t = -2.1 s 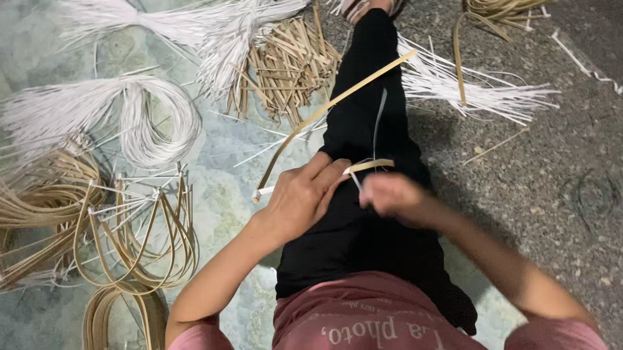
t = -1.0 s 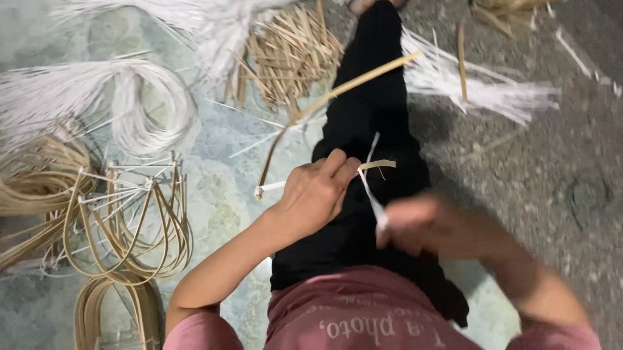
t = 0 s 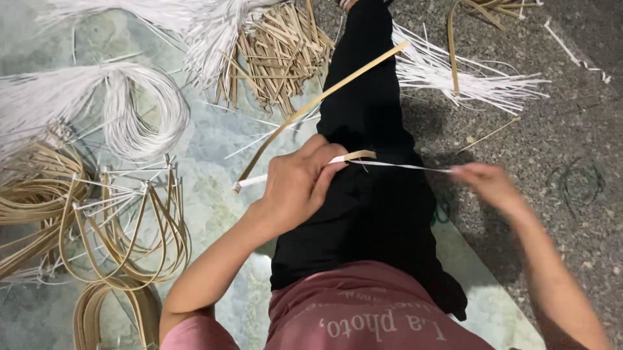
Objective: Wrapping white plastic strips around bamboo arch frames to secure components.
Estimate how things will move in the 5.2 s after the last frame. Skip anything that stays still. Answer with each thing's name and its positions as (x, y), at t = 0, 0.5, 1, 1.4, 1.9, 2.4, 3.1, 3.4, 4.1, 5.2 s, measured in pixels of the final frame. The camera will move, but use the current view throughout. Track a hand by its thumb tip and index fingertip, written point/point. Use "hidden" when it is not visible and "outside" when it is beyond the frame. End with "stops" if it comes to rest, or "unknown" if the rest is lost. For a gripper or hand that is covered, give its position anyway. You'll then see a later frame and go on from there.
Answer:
bamboo arch frame with white crossbar: (307, 107) (321, 104) (308, 105) (308, 110) (317, 109) (309, 106) (312, 100) (313, 98) (316, 99) (313, 104)
white plastic strip: (428, 169) (378, 198) (368, 212) (375, 184) (376, 178) (377, 165) (384, 205) (387, 166) (389, 143) (373, 212)
left hand: (339, 166)/(344, 155) (368, 164)/(374, 155) (348, 175)/(357, 157) (356, 184)/(360, 174) (361, 183)/(363, 175) (359, 189)/(365, 177) (364, 184)/(371, 178) (374, 192)/(378, 186) (371, 194)/(376, 180) (361, 176)/(368, 170)
right hand: (454, 171)/(451, 176) (384, 206)/(374, 204) (376, 217)/(377, 230) (377, 187)/(370, 191) (379, 183)/(384, 191) (385, 167)/(388, 179) (397, 217)/(387, 214) (403, 164)/(392, 179) (399, 136)/(390, 155) (379, 220)/(375, 225)

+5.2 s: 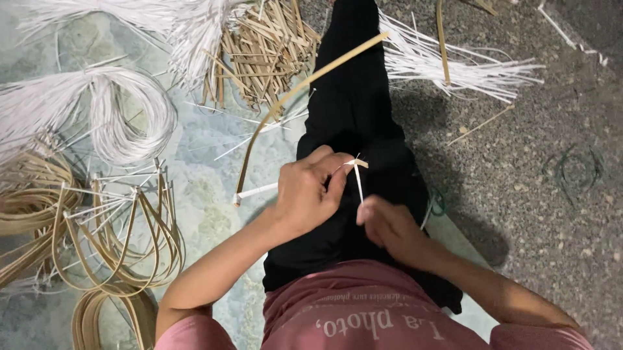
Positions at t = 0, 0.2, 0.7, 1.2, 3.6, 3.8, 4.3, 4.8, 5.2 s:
bamboo arch frame with white crossbar: (287, 96) (291, 91) (299, 105) (296, 124) (332, 210) (246, 223) (209, 253) stops
white plastic strip: (362, 202) (369, 195) (369, 215) (396, 183) (455, 173) (437, 171) (366, 190) (367, 185) (368, 186)
left hand: (343, 168)/(350, 161) (350, 179)/(364, 164) (360, 169)/(368, 163) (364, 165)/(374, 158) (304, 178)/(302, 170) (316, 187)/(319, 177) (340, 206)/(319, 166) (337, 202)/(321, 185) (325, 195)/(322, 188)
right hand: (368, 210)/(365, 215) (378, 204)/(366, 215) (382, 208)/(368, 224) (386, 170)/(370, 159) (348, 187)/(339, 184) (342, 189)/(335, 185) (326, 175)/(324, 174) (323, 167)/(325, 171) (322, 167)/(323, 171)

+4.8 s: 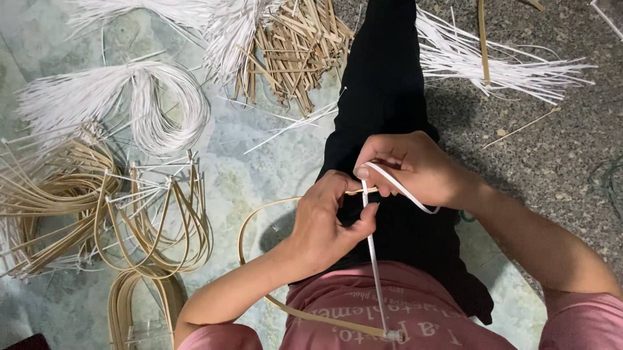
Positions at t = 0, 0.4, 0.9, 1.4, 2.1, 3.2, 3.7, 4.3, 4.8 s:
white plastic strip: (407, 192) (409, 193) (409, 197) (409, 204) (408, 217) (424, 212) (429, 209) (422, 192) (464, 202)
left hand: (373, 208)/(358, 189) (362, 200)/(359, 192) (364, 200)/(357, 202) (374, 207)/(358, 205) (358, 211)/(371, 201) (379, 210)/(380, 196) (378, 208)/(378, 198) (371, 212)/(378, 206) (363, 206)/(381, 194)
right hand: (361, 171)/(362, 175) (360, 170)/(360, 175) (359, 174)/(363, 177) (363, 180)/(365, 180) (376, 189)/(374, 185) (379, 191)/(382, 199) (383, 188)/(385, 195) (382, 169)/(388, 175) (400, 201)/(406, 213)

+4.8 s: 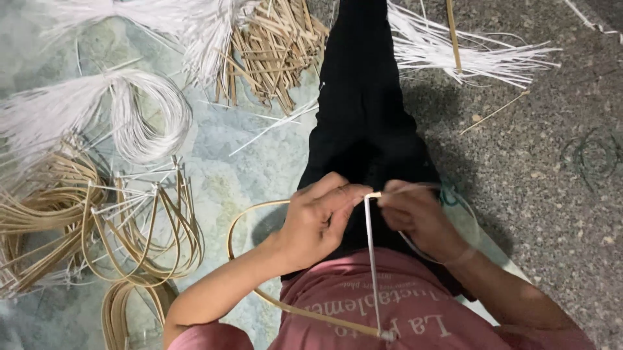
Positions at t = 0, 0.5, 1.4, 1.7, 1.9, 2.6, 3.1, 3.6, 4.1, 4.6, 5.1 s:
bamboo arch frame with white crossbar: (231, 253) (229, 256) (222, 262) (229, 260) (221, 263) (232, 316) (240, 320) (246, 296) (244, 283) (244, 287) (237, 285)
white plastic strip: (448, 192) (383, 127) (367, 192) (359, 213) (352, 158) (353, 177) (377, 166) (363, 145) (377, 189) (374, 195) (357, 148)
left hand: (350, 201)/(366, 187) (342, 201)/(361, 188) (330, 206)/(346, 189) (333, 210)/(355, 187) (328, 212)/(346, 192) (339, 183)/(352, 172) (336, 183)/(348, 170) (337, 183)/(346, 167) (293, 131)/(297, 120) (309, 145)/(314, 134) (317, 156)/(325, 142)
right hand: (386, 195)/(393, 206) (396, 186)/(397, 174) (378, 204)/(378, 218) (368, 220)/(360, 225) (366, 144)/(366, 169) (353, 187)/(344, 166) (355, 179)/(352, 161) (359, 177)/(355, 171) (409, 209)/(393, 212) (421, 181)/(415, 174) (346, 151)/(352, 146)

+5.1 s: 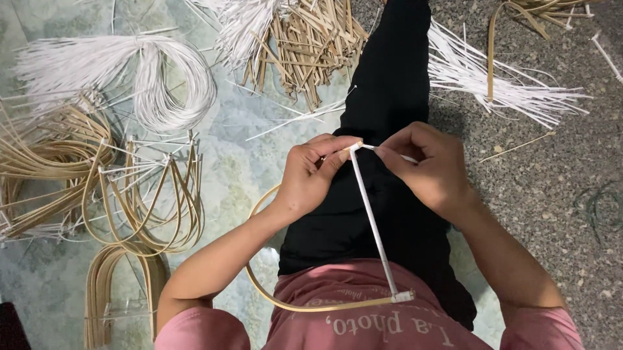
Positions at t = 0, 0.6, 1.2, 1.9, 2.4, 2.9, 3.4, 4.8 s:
bamboo arch frame with white crossbar: (249, 270) (236, 273) (257, 289) (281, 288) (258, 308) (248, 301) (249, 298) (264, 127)
white plastic strip: (389, 153) (388, 164) (351, 150) (370, 148) (377, 181) (321, 204) (279, 97) (310, 104)
green-handled scissors: (473, 216) (473, 216) (473, 216) hidden hidden hidden hidden (434, 200)
left hand: (349, 154)/(358, 141) (356, 167)/(367, 160) (345, 156)/(352, 151) (347, 155)/(355, 141) (356, 178)/(366, 164) (377, 214)/(384, 220) (397, 230)/(417, 230) (256, 99)/(247, 73)
right hand: (379, 153)/(385, 150) (370, 164)/(367, 149) (408, 145)/(397, 123) (395, 157)/(393, 154) (398, 203)/(398, 204) (375, 206)/(369, 198) (311, 104)/(318, 98) (449, 216)/(451, 208)

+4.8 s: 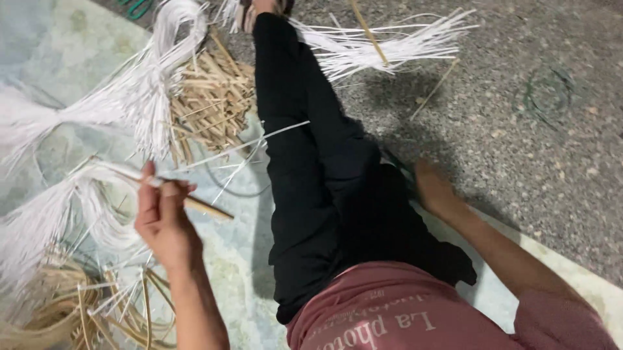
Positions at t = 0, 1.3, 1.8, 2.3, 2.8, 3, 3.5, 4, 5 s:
bamboo arch frame with white crossbar: (190, 201) (153, 180) (124, 241) (141, 337) hidden hidden hidden hidden hidden
white plastic strip: (243, 146) (313, 156) (291, 161) stops
green-handled scissors: (404, 170) (288, 229) (325, 198) (449, 126) hidden hidden hidden (384, 220) (384, 220)
loose bunch of bamboo arch frames: (127, 311) (127, 311) (127, 311) (127, 311) (164, 290) (136, 311) (141, 304) (178, 249) (161, 274)
left hand: (167, 184)/(150, 164) (240, 215)/(235, 211) (224, 219)/(210, 213) (186, 266)/(142, 290) (193, 251)/(183, 252) (172, 268)/(162, 265) (138, 251)/(169, 217) (230, 248)/(212, 212) (213, 254)/(201, 223)
right hand: (421, 180)/(420, 171) (291, 244)/(282, 234) (322, 196)/(316, 199) (442, 132)/(454, 131) (433, 136)/(437, 135) (404, 121)/(404, 117) (243, 299)/(216, 269) (240, 232)/(221, 224) (225, 248)/(210, 238)

